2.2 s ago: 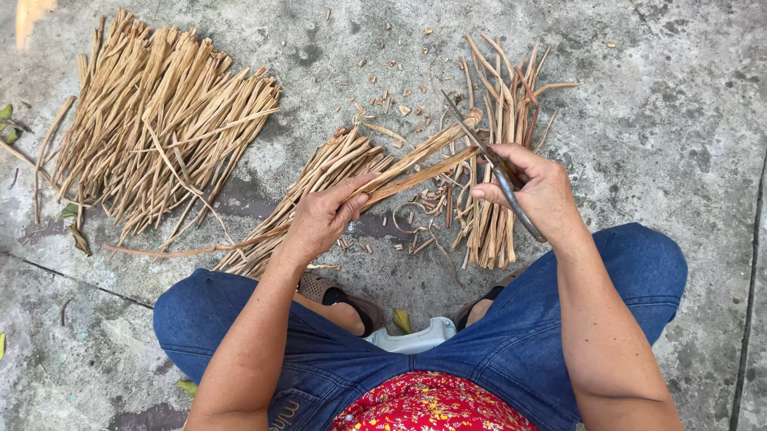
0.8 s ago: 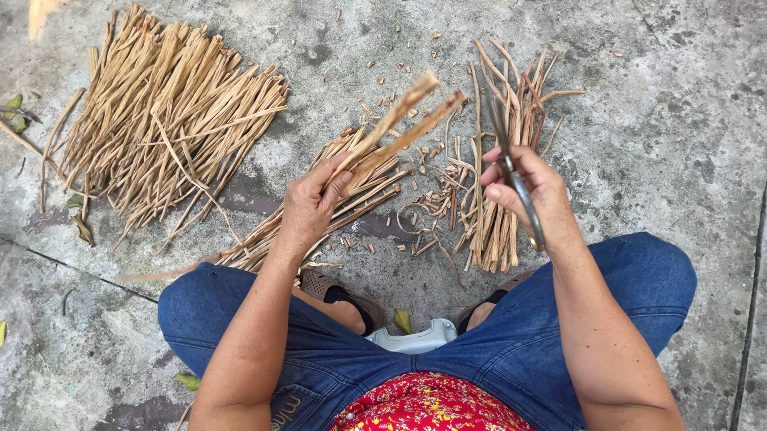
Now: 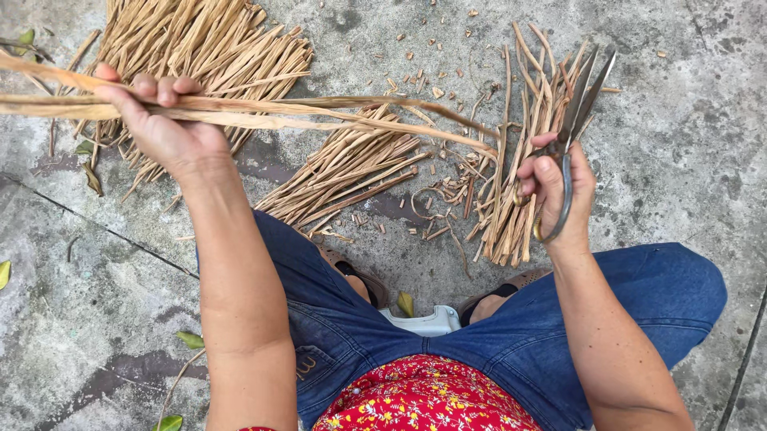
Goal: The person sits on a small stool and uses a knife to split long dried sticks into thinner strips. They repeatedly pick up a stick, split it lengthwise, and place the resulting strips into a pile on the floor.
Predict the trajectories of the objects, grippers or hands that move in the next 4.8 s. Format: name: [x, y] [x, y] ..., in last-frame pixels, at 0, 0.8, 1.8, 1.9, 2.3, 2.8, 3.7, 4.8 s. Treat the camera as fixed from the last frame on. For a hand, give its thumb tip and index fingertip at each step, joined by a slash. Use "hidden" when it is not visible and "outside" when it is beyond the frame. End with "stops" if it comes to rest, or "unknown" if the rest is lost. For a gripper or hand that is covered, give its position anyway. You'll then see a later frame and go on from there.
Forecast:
metal scissors: [566, 144] [482, 166] [487, 167] [484, 162] [492, 168] [483, 182] [538, 185] [522, 188]
small bunch of dried stalks: [216, 110] [204, 129] [188, 141] [181, 143] [84, 141] [356, 175] [546, 129] hidden
left hand: [95, 95]/[104, 73] [97, 126]/[108, 106] [58, 152]/[66, 132] [52, 152]/[62, 133] [66, 133]/[63, 107] [436, 189]/[425, 172] [436, 165]/[439, 156] [373, 203]/[372, 198]
right hand: [540, 156]/[536, 144] [461, 180]/[460, 172] [484, 159]/[467, 171] [481, 161]/[467, 172] [475, 164]/[477, 164] [464, 194]/[482, 162] [521, 190]/[535, 184] [505, 198]/[516, 190]

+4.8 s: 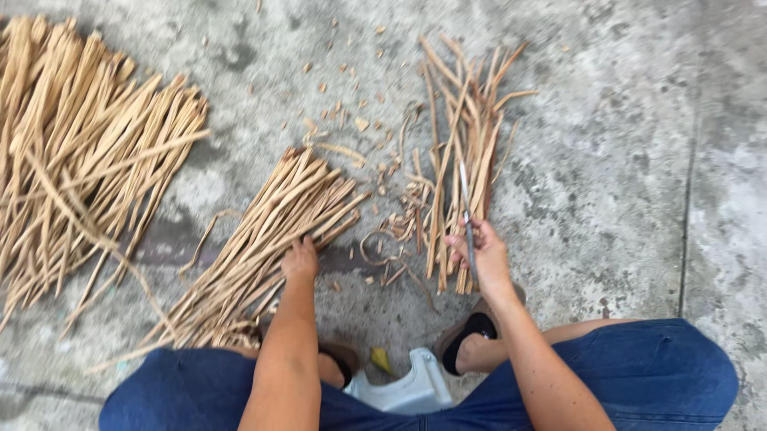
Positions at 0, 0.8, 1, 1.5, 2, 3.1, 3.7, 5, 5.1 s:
metal scissors: [467, 221] [464, 243] [482, 242] [554, 237] [501, 247] [466, 270] [459, 259] [619, 205] [626, 201]
small bunch of dried stalks: [294, 243] [351, 185] [325, 198] [386, 313] [381, 312] [296, 319] [292, 320] [397, 279] [392, 275]
left hand: [308, 247]/[306, 241] [369, 191]/[363, 167] [344, 199]/[347, 184] [406, 311]/[405, 288] [415, 310]/[424, 285] [347, 300]/[340, 274] [343, 304]/[335, 276] [409, 287]/[381, 269] [402, 280]/[376, 268]
right hand: [453, 237]/[461, 223] [443, 254]/[450, 229] [464, 271]/[464, 240] [493, 267]/[513, 217] [453, 288]/[464, 240] [437, 303]/[450, 235] [435, 289]/[448, 242] [556, 225]/[575, 188] [560, 221]/[580, 187]

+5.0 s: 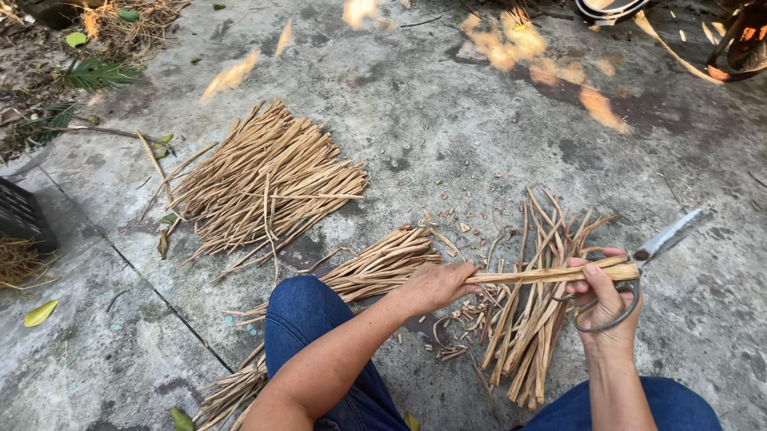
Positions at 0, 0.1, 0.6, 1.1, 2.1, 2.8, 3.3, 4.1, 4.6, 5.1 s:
metal scissors: [635, 263] [641, 262] [670, 276] [630, 259] [563, 264] [545, 248] [579, 245] [456, 280] [560, 278] [547, 261]
small bunch of dried stalks: [473, 280] [470, 280] [462, 252] [362, 183] [339, 198] [313, 194] [344, 181] [402, 230] [562, 258] hidden
left hand: [479, 290]/[463, 278] [474, 290]/[457, 281] [427, 258]/[427, 254] [372, 176]/[388, 180] [330, 186]/[344, 186] [307, 185]/[323, 185] [345, 190]/[350, 189] [438, 253]/[446, 240] [417, 239]/[419, 230] [380, 253]/[377, 251]
right hand: [591, 266]/[608, 250] [595, 267]/[611, 251] [634, 268]/[653, 258] [616, 262]/[603, 256] [543, 266]/[545, 255] [527, 250]/[524, 248] [542, 247]/[563, 235] [444, 295]/[453, 279] [547, 277]/[556, 275] [531, 266]/[544, 262]

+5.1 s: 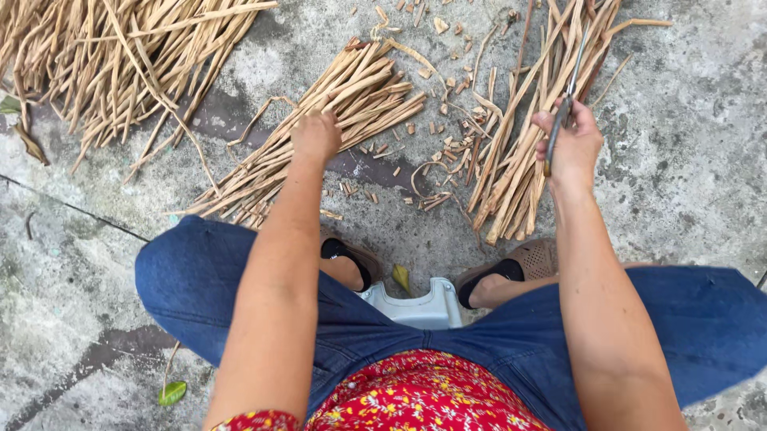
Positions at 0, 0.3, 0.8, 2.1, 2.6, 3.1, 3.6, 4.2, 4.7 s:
metal scissors: [564, 105] [562, 131] [554, 124] [581, 167] [549, 165] [533, 168] [549, 166] [538, 174] [546, 167]
small bunch of dried stalks: hidden hidden [345, 161] [359, 170] [379, 176] [378, 179] [366, 177] [367, 186] [356, 177]
left hand: [334, 128]/[331, 125] [345, 148]/[344, 140] [348, 162]/[345, 153] [374, 178]/[382, 173] [395, 185]/[407, 166] [394, 190]/[404, 170] [384, 184]/[395, 169] [394, 195]/[400, 167] [383, 176]/[383, 166]
right hand: [540, 118]/[559, 105] [536, 140]/[551, 125] [528, 141]/[541, 127] [538, 202]/[568, 152] [510, 197]/[526, 157] [499, 196]/[513, 162] [508, 194]/[525, 155] [499, 206]/[528, 152] [506, 186]/[525, 160]

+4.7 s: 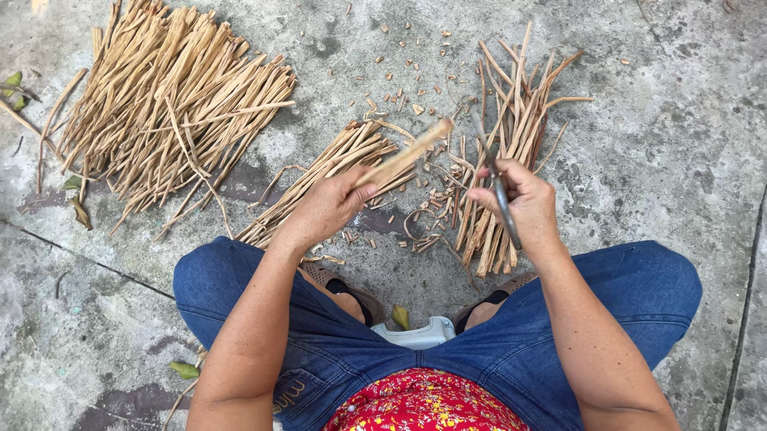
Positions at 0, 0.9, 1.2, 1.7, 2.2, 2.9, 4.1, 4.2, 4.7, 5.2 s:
metal scissors: [495, 177] [452, 196] [442, 186] [453, 177] [426, 204] [519, 207] [495, 187] [493, 186] [488, 169] [558, 160]
small bunch of dried stalks: [354, 192] [219, 140] [230, 143] [205, 111] [352, 201] [517, 165] hidden hidden hidden hidden
small bunch of dried stalks: hidden hidden hidden hidden hidden hidden [348, 224] [350, 221] [375, 177] [336, 223]
left hand: [374, 188]/[375, 185] [175, 129]/[167, 107] [195, 131]/[188, 108] [220, 113]/[223, 103] [384, 208]/[398, 199] [369, 160]/[367, 154] [356, 219]/[353, 212] [356, 219]/[354, 214] [390, 176]/[382, 175] [341, 228]/[342, 221]
right hand: [467, 193]/[480, 175] [430, 207]/[434, 192] [423, 196]/[426, 188] [427, 192]/[441, 168] [420, 221]/[428, 198] [506, 214]/[511, 209] [477, 194]/[490, 186] [476, 194]/[488, 185] [471, 177]/[482, 165] [533, 178]/[540, 162]

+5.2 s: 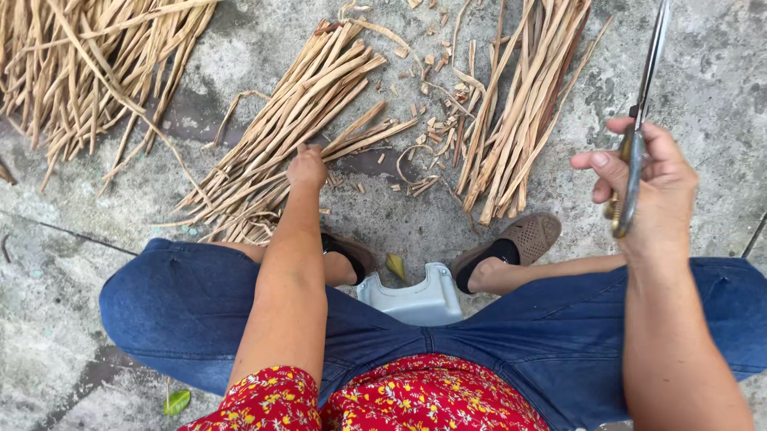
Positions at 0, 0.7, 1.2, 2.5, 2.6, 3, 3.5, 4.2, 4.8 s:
metal scissors: [636, 126] [576, 112] [595, 183] [579, 169] [590, 160] [588, 153] [608, 143] [576, 111] [557, 111]
small bunch of dried stalks: [312, 158] [349, 99] [303, 113] [291, 150] [304, 142] [307, 133] [4, 136] [90, 124] [75, 113]
left hand: [318, 164]/[318, 154] [364, 101]/[356, 94] [343, 132]/[336, 109] [326, 160]/[329, 136] [331, 164]/[347, 151] [353, 176]/[364, 159] outside outside outside
right hand: [590, 152]/[605, 123] [542, 143]/[560, 109] [546, 216]/[570, 144] [525, 210]/[555, 139] [531, 200]/[557, 136] [533, 190]/[557, 130] [563, 175]/[557, 130] [563, 124]/[532, 107] [547, 115]/[517, 112]

